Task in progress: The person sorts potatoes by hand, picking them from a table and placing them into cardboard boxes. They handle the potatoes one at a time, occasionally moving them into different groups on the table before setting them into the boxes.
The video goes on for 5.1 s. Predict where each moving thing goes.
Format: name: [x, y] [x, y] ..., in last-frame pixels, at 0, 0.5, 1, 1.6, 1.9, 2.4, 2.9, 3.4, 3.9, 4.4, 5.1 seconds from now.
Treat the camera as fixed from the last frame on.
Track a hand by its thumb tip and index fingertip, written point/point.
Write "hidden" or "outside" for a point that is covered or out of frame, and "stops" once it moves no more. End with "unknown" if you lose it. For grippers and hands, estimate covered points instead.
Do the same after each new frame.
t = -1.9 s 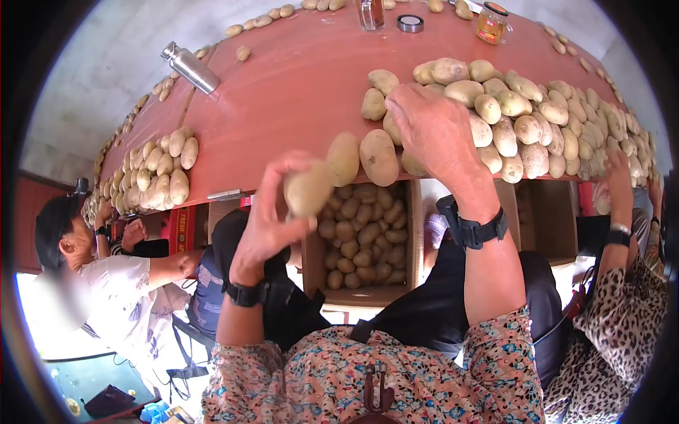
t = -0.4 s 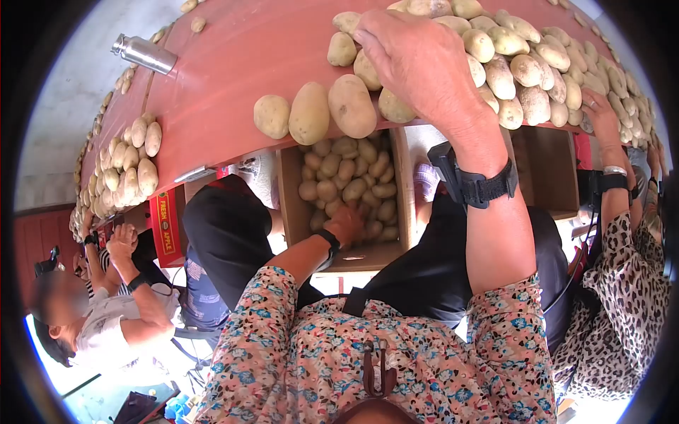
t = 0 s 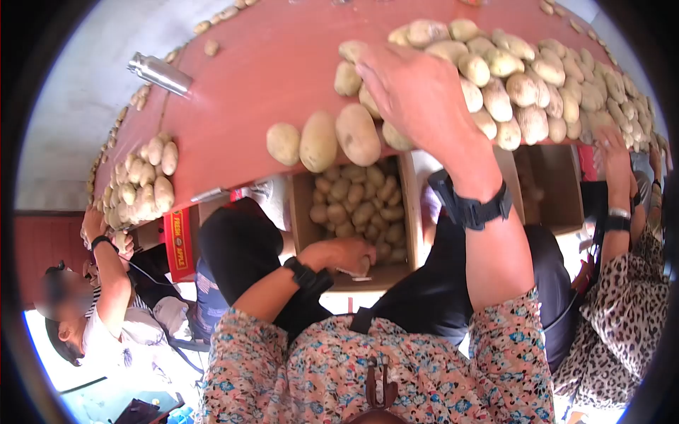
small oblong potato: [364, 264] [286, 97] [304, 105] [302, 112] stops
small oval tan potato: hidden hidden hidden hidden hidden hidden hidden [344, 233] [260, 128] [309, 54] [309, 54]
left hand: [358, 268]/[367, 260] [293, 104]/[294, 78] [311, 110]/[313, 92] [297, 120]/[280, 107] [300, 123]/[283, 99] [325, 199]/[327, 198] [340, 212]/[343, 201] [339, 244]/[341, 217] [250, 128]/[246, 116] [286, 141]/[273, 125] [332, 169]/[309, 131]
right hand: [366, 71]/[371, 65] [378, 77]/[383, 78] [368, 81]/[378, 81] [361, 84]/[376, 86] [351, 86]/[358, 85] [356, 87]/[367, 85] [359, 84]/[368, 84] [351, 88]/[363, 86] [346, 90]/[361, 87] [343, 94]/[353, 88] [350, 103]/[356, 100]

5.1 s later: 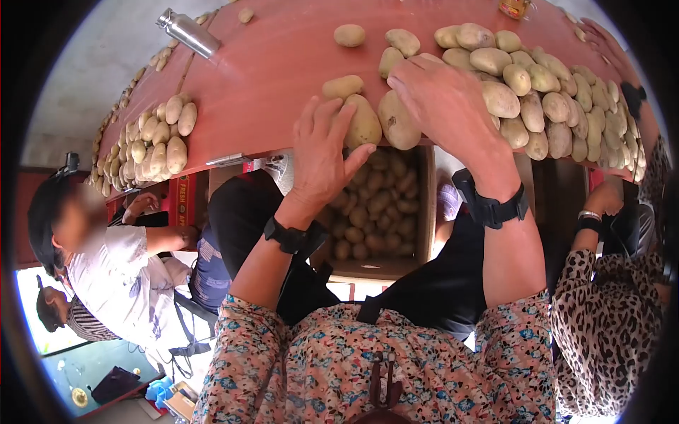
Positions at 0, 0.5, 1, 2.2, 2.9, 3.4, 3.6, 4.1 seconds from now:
left hand: [368, 149]/[352, 106] [370, 219]/[384, 211] [383, 209]/[385, 198] [279, 138]/[263, 123] [350, 207]/[349, 199] [391, 142]/[389, 129] [392, 134]/[389, 125] [389, 186]/[386, 178]
right hand: [405, 85]/[412, 83] [400, 72]/[402, 66] [405, 78]/[412, 77] [389, 82]/[401, 83] [403, 79]/[409, 77] [417, 88]/[423, 88] [408, 84]/[415, 86] [387, 101]/[399, 102]

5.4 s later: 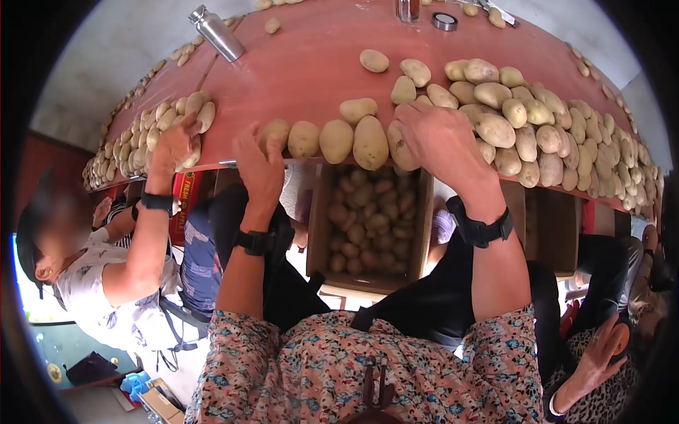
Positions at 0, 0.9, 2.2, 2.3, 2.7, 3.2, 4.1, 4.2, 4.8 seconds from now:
small oblong potato: [358, 109] [358, 109] [358, 109] [358, 109] [358, 109] [358, 109] [358, 109] [358, 109] [322, 97]
elongated yellowish potato: hidden hidden hidden hidden hidden [387, 221] [379, 101] [377, 101] [373, 105]
left hand: [275, 135]/[258, 125] [360, 222]/[357, 219] [353, 232]/[356, 226] [354, 234]/[356, 229] [356, 230]/[358, 225] [349, 225]/[350, 224] [352, 227]/[357, 225] stops
right hand: [406, 123]/[411, 123] [370, 219]/[379, 215] [398, 209]/[410, 204] [399, 208]/[412, 204] [386, 207]/[396, 201] [384, 202]/[379, 205] [381, 112]/[377, 91] [382, 111]/[377, 93] [318, 98]/[320, 83]

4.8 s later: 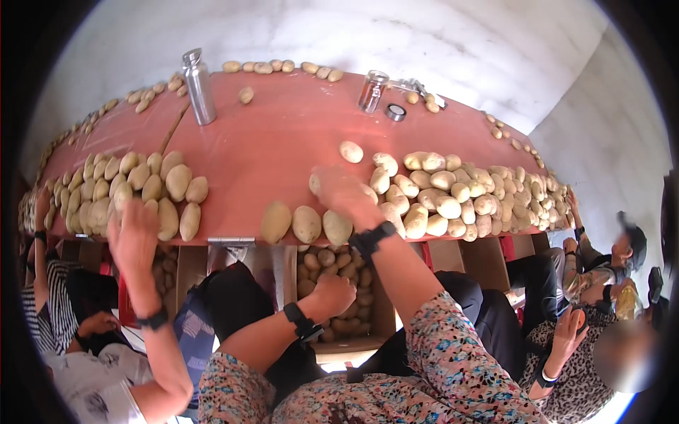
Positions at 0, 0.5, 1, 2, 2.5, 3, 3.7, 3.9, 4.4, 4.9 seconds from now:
small oblong potato: [317, 183] [353, 171] stops
plump pale potato: hidden hidden hidden hidden hidden hidden hidden hidden [338, 293] [417, 149]
left hand: [343, 297]/[343, 297] [342, 296]/[341, 294] [324, 286]/[323, 285] [330, 283]/[330, 282] [338, 288]/[337, 284] [357, 251]/[360, 226] [346, 243]/[338, 207] [343, 234]/[334, 205] [323, 218]/[315, 197] [325, 225]/[316, 204]
right hand: [324, 186]/[322, 171] [355, 174]/[352, 162] [343, 275]/[347, 282] [318, 284]/[329, 274] [318, 294]/[326, 281] [317, 294]/[322, 282] [316, 297]/[324, 289] [315, 298]/[319, 289] [338, 312]/[331, 294] [405, 159]/[409, 157]

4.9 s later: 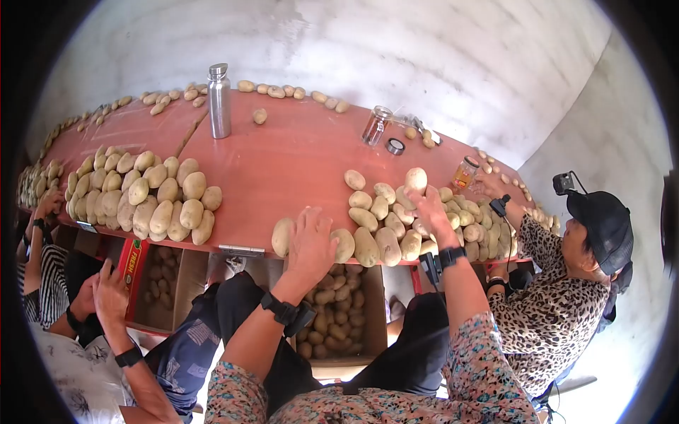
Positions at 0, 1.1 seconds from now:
plump pale potato: [416, 180] [393, 180]
right hand: [405, 188]/[408, 187] [396, 177]/[398, 173]

